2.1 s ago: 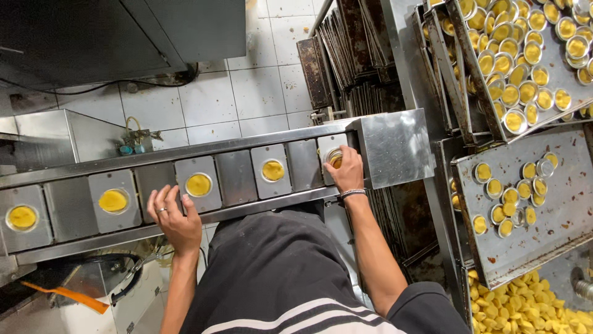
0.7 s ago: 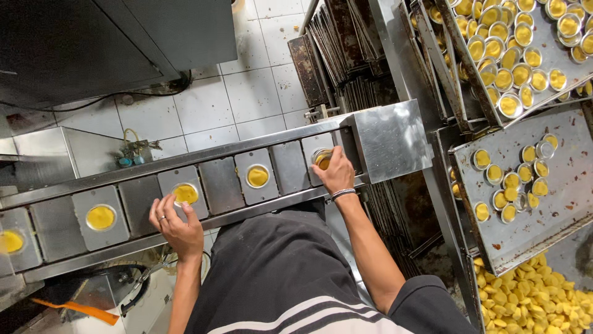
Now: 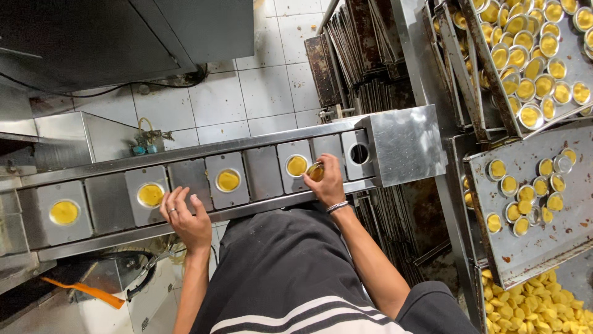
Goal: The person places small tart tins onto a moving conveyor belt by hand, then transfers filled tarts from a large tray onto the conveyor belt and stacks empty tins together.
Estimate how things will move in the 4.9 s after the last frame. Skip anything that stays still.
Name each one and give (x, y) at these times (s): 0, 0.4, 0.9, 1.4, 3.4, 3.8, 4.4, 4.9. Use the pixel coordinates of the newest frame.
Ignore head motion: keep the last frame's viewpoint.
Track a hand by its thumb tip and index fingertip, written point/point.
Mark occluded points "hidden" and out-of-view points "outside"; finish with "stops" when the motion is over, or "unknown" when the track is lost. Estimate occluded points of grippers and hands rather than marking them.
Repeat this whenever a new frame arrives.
stack of small tart tins: (316, 172) (341, 160) (314, 170) (347, 159) hidden hidden hidden hidden
stack of small tart tins: hidden hidden hidden hidden (556, 41) (553, 62) (555, 58) (565, 63)
stack of small tart tins: hidden hidden hidden hidden hidden hidden (530, 75) (518, 72)
left hand: (193, 202)/(189, 195) (197, 200)/(194, 192) (197, 200)/(194, 194) (204, 196)/(201, 189) unknown
right hand: (303, 178)/(318, 164) (332, 168)/(350, 149) (301, 180)/(315, 159) (331, 164)/(352, 145) (539, 55)/(563, 30) (542, 72)/(554, 45) (546, 68)/(565, 44) (551, 72)/(566, 57)

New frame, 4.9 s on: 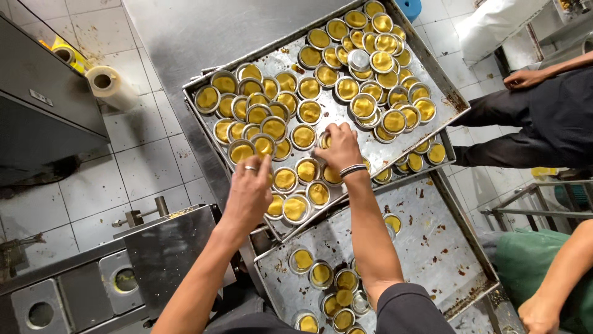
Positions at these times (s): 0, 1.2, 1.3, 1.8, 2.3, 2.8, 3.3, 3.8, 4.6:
stack of small tart tins: (326, 142) (316, 108) (314, 97) (321, 143) (304, 162) (334, 176) (340, 169) (349, 165) (309, 186)
stack of small tart tins: (252, 172) (224, 157) (239, 159) (248, 162) (250, 165) (257, 166) (267, 175) (275, 182) (279, 204)
left hand: (259, 188)/(267, 162) (252, 153)/(225, 146) (264, 166)/(242, 153) (270, 190)/(259, 164) (265, 178)/(262, 158) (274, 182)/(262, 159) (286, 185)/(275, 159) (293, 190)/(288, 165) (275, 223)/(282, 193)
right hand: (314, 153)/(327, 136) (311, 128)/(314, 97) (315, 120)/(310, 88) (312, 166)/(314, 143) (305, 179)/(304, 151) (340, 196)/(332, 167) (344, 187)/(338, 163) (351, 186)/(349, 156) (316, 211)/(309, 183)

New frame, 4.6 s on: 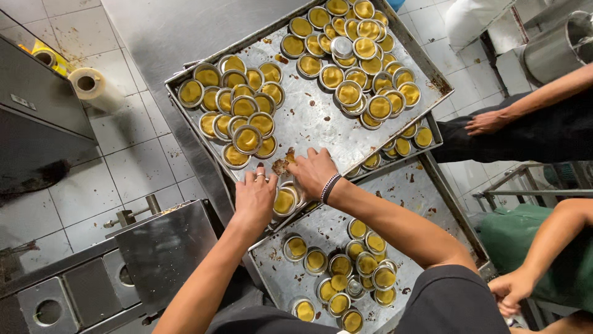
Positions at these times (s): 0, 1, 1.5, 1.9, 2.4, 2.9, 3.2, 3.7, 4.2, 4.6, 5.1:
stack of small tart tins: (298, 176) (285, 141) (241, 139) (272, 114) (252, 129) (270, 110) (301, 119) (277, 167) outside outside outside
stack of small tart tins: (269, 195) (289, 178) (258, 221) (221, 177) (232, 150) (232, 150) (212, 176) outside outside outside outside
left hand: (266, 214)/(271, 185) (296, 203)/(278, 178) (271, 219)/(278, 204) (228, 180)/(231, 162) (252, 166)/(233, 149) (248, 153)/(240, 153) (237, 188)/(228, 171) outside outside outside outside
right hand: (307, 200)/(297, 173) (286, 161)/(282, 136) (253, 158)/(244, 132) (263, 135)/(267, 109) (249, 147)/(256, 118) (258, 127)/(268, 103) (323, 100)/(293, 101) (291, 162)/(278, 138) outside outside outside

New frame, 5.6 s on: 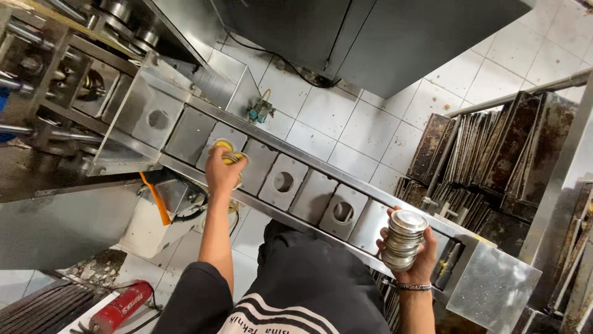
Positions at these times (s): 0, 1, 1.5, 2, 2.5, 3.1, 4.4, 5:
stack of small tart tins: (403, 239) (403, 257) (396, 255) (397, 256) (393, 256) (392, 253) (384, 250) (384, 250)
stack of small tart tins: (232, 161) (230, 159) (249, 168) (239, 158) (211, 148) (194, 142) (273, 189) (267, 180)
left hand: (247, 165)/(233, 159) (243, 173)/(228, 152) (262, 176)/(244, 157) (255, 158)/(232, 147) (225, 144)/(201, 148) (215, 144)/(188, 129) (272, 172)/(294, 170) (264, 165)/(285, 162)
right hand: (428, 232)/(397, 214) (427, 251)/(400, 231) (421, 248)/(394, 229) (422, 249)/(395, 230) (417, 248)/(390, 229) (416, 249)/(388, 228) (406, 242)/(379, 225) (407, 241)/(380, 224)

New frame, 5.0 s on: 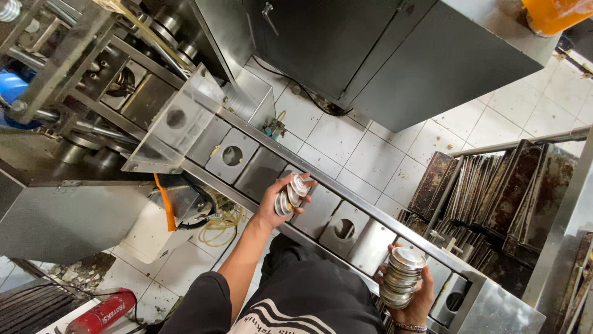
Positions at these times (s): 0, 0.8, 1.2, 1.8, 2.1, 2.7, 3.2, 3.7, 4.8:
stack of small tart tins: (402, 276) (403, 283) (366, 237) (321, 211) (363, 233) (347, 229) (364, 238) (396, 258) (406, 262)
stack of small tart tins: (291, 195) (308, 203) (293, 194) (262, 176) (244, 192) (274, 198) (272, 192) (270, 193) (290, 195)
left hand: (291, 180)/(309, 180) (310, 223)/(311, 198) (293, 211)/(293, 184) (266, 190)/(261, 167) (249, 178)/(256, 171) (272, 186)/(291, 183) (268, 182)/(290, 177) (266, 181)/(286, 178) (289, 182)/(306, 180)
right hand: (426, 270)/(398, 251) (429, 282)/(400, 257) (350, 246)/(367, 227) (311, 227)/(330, 204) (346, 243)/(367, 229) (332, 240)/(354, 224) (349, 248)/(371, 239) (376, 256)/(402, 257) (389, 257)/(411, 259)

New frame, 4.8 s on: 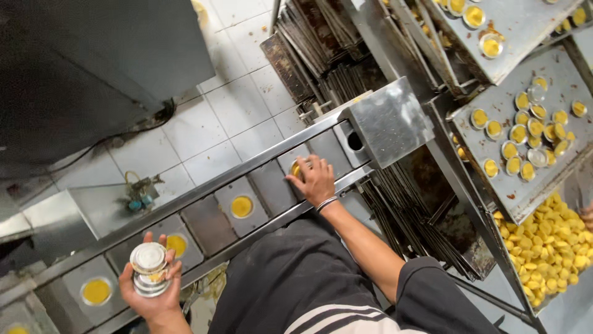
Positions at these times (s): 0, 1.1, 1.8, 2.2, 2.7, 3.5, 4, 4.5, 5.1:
stack of small tart tins: (299, 169) (283, 188) (219, 218) (245, 203) (270, 191) (283, 194) (285, 194) (288, 199) (294, 187)
stack of small tart tins: (151, 269) (173, 253) (193, 256) (183, 243) (162, 260) (185, 258) (213, 223) (191, 234) (195, 240)
left hand: (130, 269)/(151, 239) (163, 254)/(177, 229) (210, 250)/(187, 232) (201, 252)/(185, 237) (187, 253)/(159, 250) (197, 258)/(170, 246) (223, 223)/(203, 207) (208, 222)/(188, 233) (205, 233)/(193, 241)
right hand: (287, 181)/(300, 162) (271, 204)/(279, 184) (229, 231)/(210, 212) (241, 221)/(235, 202) (262, 211)/(262, 188) (271, 211)/(273, 190) (276, 214)/(277, 192) (277, 217)/(278, 195) (283, 204)/(290, 183)

